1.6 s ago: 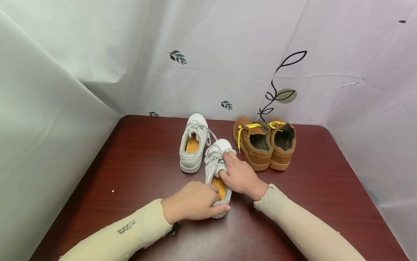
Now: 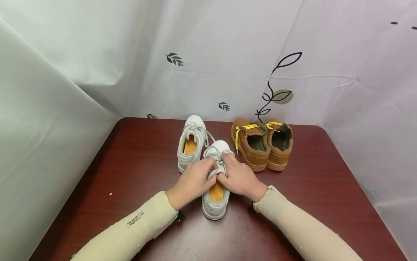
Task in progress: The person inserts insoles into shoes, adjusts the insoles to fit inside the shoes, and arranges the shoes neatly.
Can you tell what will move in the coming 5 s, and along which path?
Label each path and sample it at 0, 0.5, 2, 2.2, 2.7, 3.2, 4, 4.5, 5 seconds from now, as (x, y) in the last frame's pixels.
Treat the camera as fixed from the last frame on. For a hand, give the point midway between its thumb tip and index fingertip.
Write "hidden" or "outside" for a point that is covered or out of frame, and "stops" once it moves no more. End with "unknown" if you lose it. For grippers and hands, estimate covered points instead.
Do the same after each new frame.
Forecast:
white sneaker with orange insole: (217, 179) (217, 179) (217, 179) (217, 179) (217, 179) (219, 180) (201, 145) (168, 128) (155, 126)
left hand: (212, 175) (205, 180) (201, 181) (201, 181) (201, 181) (205, 183) (181, 153) (150, 133) (137, 130)
right hand: (218, 166) (217, 166) (221, 173) (221, 180) (212, 212) (216, 222) (200, 201) (166, 175) (148, 168)

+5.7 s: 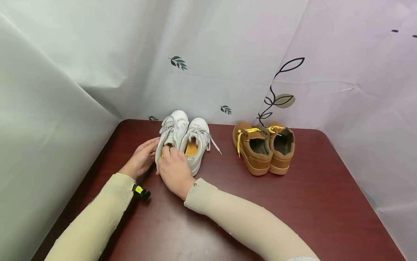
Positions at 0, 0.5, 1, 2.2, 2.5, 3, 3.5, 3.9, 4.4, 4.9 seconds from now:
left hand: (155, 140) (159, 142) (152, 135) (179, 141) stops
right hand: (155, 167) (158, 157) (161, 165) (263, 137) (264, 136) stops

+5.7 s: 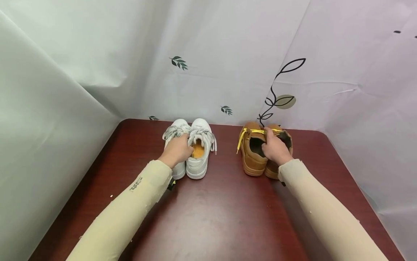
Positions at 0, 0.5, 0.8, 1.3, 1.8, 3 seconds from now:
white sneaker with orange insole: (177, 147) (182, 149) (182, 149) (182, 148) (188, 149) (187, 151)
white sneaker with orange insole: (199, 148) (203, 150) (204, 149) (204, 149) (210, 149) (210, 150)
brown shoe with yellow laces: (254, 149) (255, 148) (251, 150) (242, 153) (234, 154) (232, 153)
brown shoe with yellow laces: (278, 152) (278, 151) (274, 153) (266, 155) (258, 157) (256, 157)
left hand: (185, 143) (190, 144) (191, 143) (191, 144) (197, 143) (198, 144)
right hand: (264, 134) (264, 136) (261, 137) (251, 140) (244, 141) (242, 140)

